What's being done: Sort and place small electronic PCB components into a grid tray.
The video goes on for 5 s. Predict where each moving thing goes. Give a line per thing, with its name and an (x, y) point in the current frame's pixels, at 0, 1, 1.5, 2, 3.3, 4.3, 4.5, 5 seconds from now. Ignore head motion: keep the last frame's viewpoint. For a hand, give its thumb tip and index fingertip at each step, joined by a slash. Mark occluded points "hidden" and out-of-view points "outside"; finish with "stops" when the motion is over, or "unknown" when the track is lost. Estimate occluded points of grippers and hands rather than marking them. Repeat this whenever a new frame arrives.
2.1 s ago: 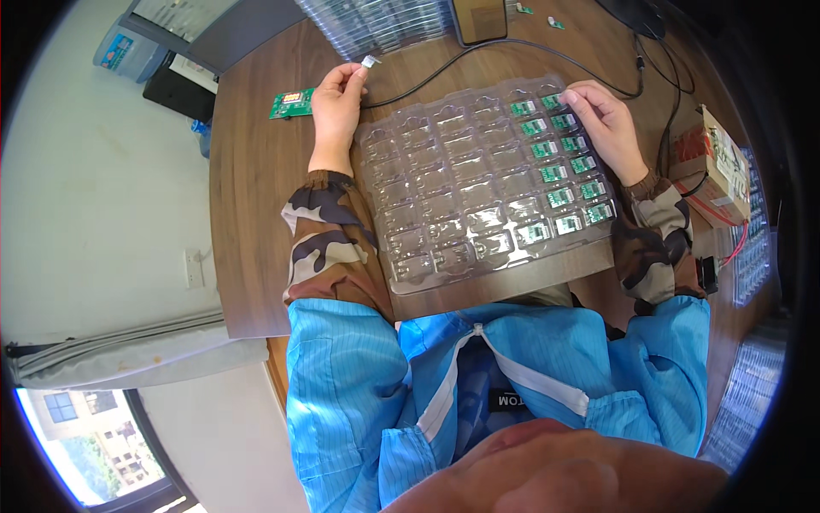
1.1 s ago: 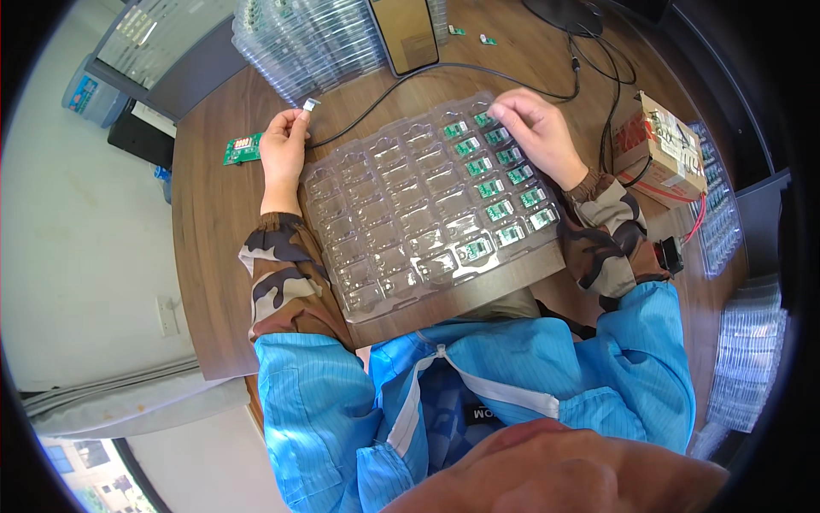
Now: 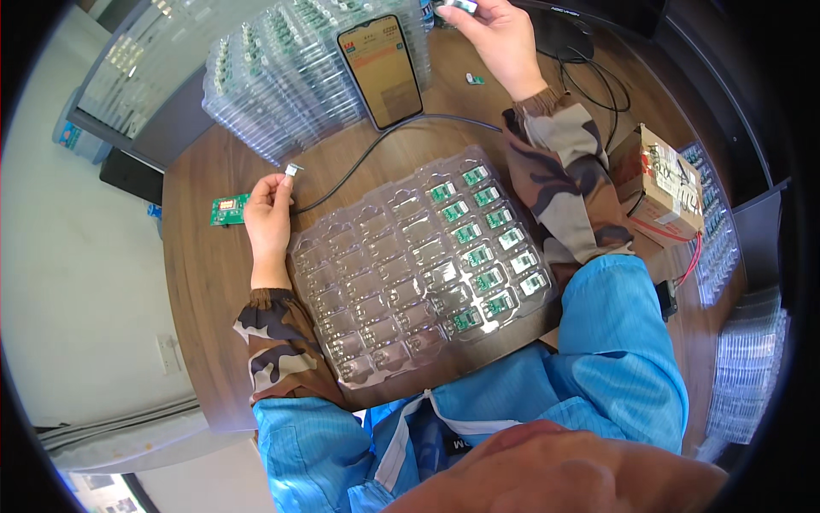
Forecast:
small green circuit board: (461, 5) (432, 1) (431, 10) (427, 15) (454, 72) hidden hidden hidden
small green circuit board: (475, 80) (475, 80) (475, 80) (475, 80) hidden (413, 31) (408, 39) (405, 44)
right hand: (446, 7)/outside (415, 13)/outside (414, 21)/outside (410, 26)/outside (455, 73)/(461, 64) (403, 40)/(396, 18) (398, 49)/(389, 24) (393, 56)/(383, 31)

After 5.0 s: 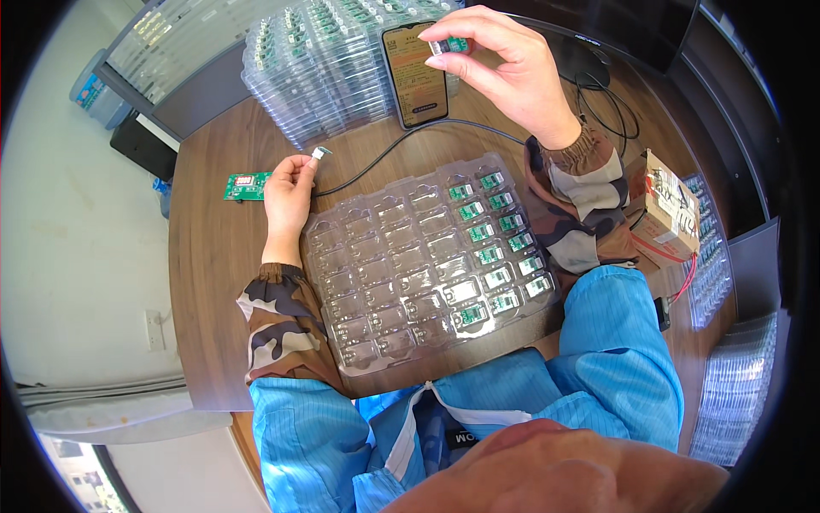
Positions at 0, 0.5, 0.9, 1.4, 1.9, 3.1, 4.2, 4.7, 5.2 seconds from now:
white cable connector: (316, 158) (318, 155) (320, 152) (320, 145) (323, 140) (326, 139) (327, 146) (329, 149) (334, 144)
small green circuit board: (322, 151) (325, 149) (326, 146) (327, 138) (330, 135) (333, 134) (331, 142) (334, 142) (376, 140)
small green circuit board: (450, 46) (478, 69) (490, 79) (500, 88) stops
left hand: (314, 162)/(312, 163) (316, 159)/(315, 160) (317, 156)/(316, 158) (317, 151)/(315, 151) (322, 145)/(319, 145) (324, 144)/(322, 146) (326, 149)/(321, 153) stops
right hand: (439, 54)/(434, 31) (487, 88)/(492, 82) (491, 71)/(493, 59) (587, 251)/(595, 235) (653, 300)/(659, 284) (450, 210)/(454, 202) (340, 134)/(337, 130) (339, 136)/(339, 141) (378, 126)/(379, 118)

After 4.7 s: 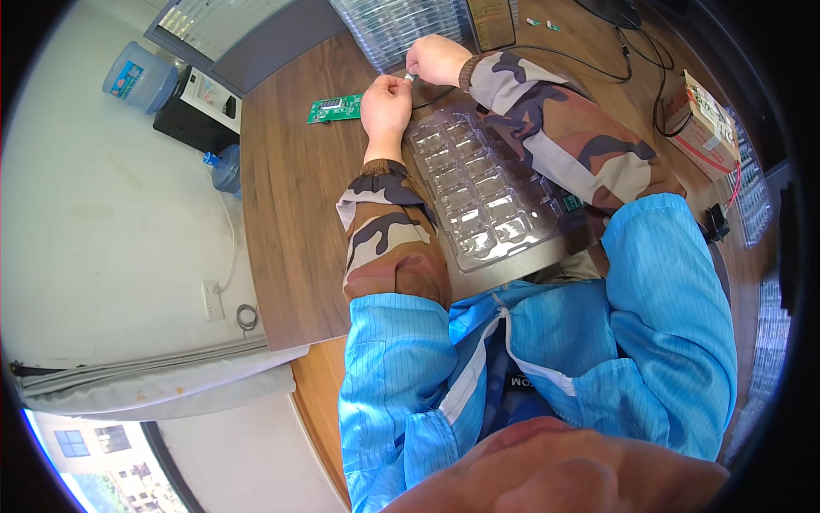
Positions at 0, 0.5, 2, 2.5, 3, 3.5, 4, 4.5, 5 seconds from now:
small green circuit board: (413, 73) (452, 69) stops
small green circuit board: (571, 203) (571, 203) (426, 59) (410, 72) stops
right hand: (416, 68)/(415, 74) (452, 56)/(451, 52) (423, 53)/(422, 53) (411, 68)/(411, 65) (437, 71)/(434, 40) (708, 219)/(712, 203) (707, 212)/(707, 202) stops

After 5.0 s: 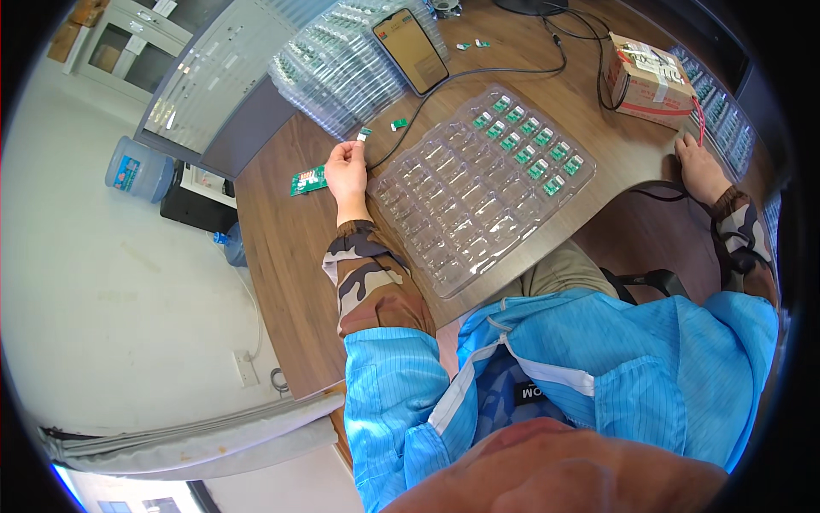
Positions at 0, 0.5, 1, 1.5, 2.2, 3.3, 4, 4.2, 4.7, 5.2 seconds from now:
white cable connector: (361, 139) (361, 141) (363, 148) (361, 148) (351, 149) (335, 157) (355, 148) (358, 145) (359, 139) (353, 136)
small green circuit board: (398, 124) (398, 124) (398, 124) (396, 123) hidden (721, 117) hidden hidden hidden hidden
small green circuit board: (365, 131) (365, 135) (366, 142) (366, 142) (354, 144) (339, 153) (359, 142) (362, 139) (364, 133) (356, 129)
left hand: (359, 142)/(358, 146) (359, 144)/(358, 149) (360, 151)/(360, 155) (359, 151)/(359, 157) (349, 152)/(349, 155) (334, 159)/(334, 166) (353, 153)/(350, 156) (356, 150)/(352, 153) (359, 144)/(355, 147) (352, 140)/(354, 143)
right hand: (688, 163)/(682, 151) (574, 111)/(562, 92) (425, 66)/(422, 40) (402, 132)/(396, 122) (413, 118)/(410, 119) (719, 124)/(719, 121) (723, 110)/(721, 99) (569, 110)/(558, 97) (516, 96)/(498, 87) (511, 114)/(494, 95)

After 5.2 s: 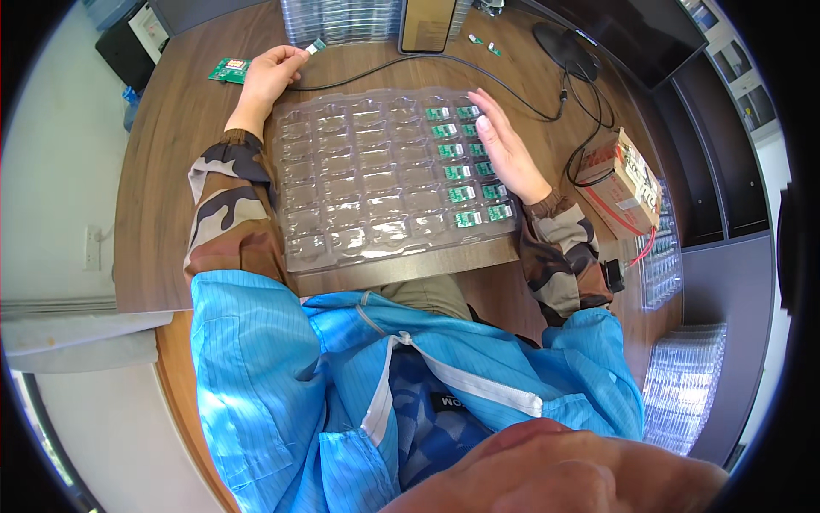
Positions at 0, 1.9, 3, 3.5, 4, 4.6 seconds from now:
white cable connector: (310, 50) (319, 61) stops
small green circuit board: (318, 45) (327, 59) stops
left hand: (306, 53)/(305, 57) (313, 64)/(309, 67) (319, 64)/(314, 66) unknown
right hand: (480, 124)/(474, 98) (459, 141)/(458, 110) unknown

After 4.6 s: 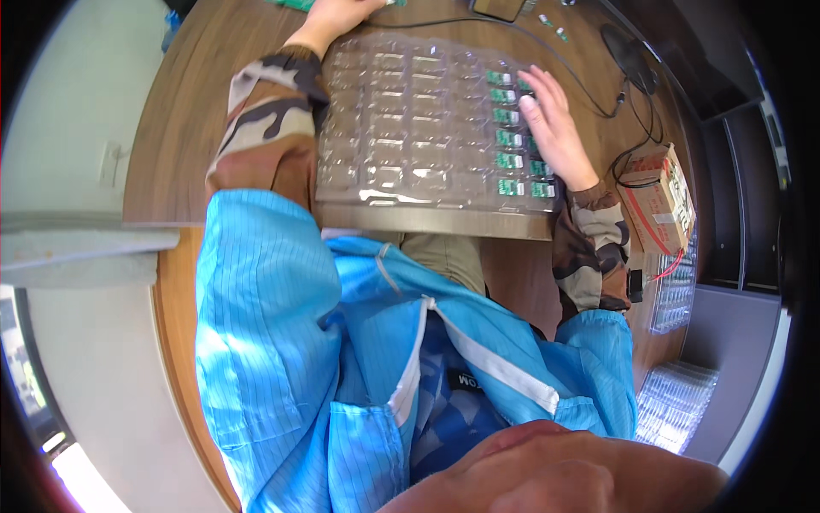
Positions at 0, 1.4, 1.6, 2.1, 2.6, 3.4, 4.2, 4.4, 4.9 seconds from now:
white cable connector: (388, 3) hidden hidden outside (397, 6) (386, 7) stops
small green circuit board: (400, 3) outside outside outside (407, 6) (397, 7) (394, 6) stops
left hand: (383, 1)/(373, 2) outside outside outside (391, 9)/(382, 8) (382, 8)/(375, 10) stops
right hand: (522, 103)/(524, 76) (596, 93)/(569, 79) (598, 92)/(570, 78) (584, 93)/(561, 76) (573, 105)/(553, 86) (555, 107)/(540, 90) unknown

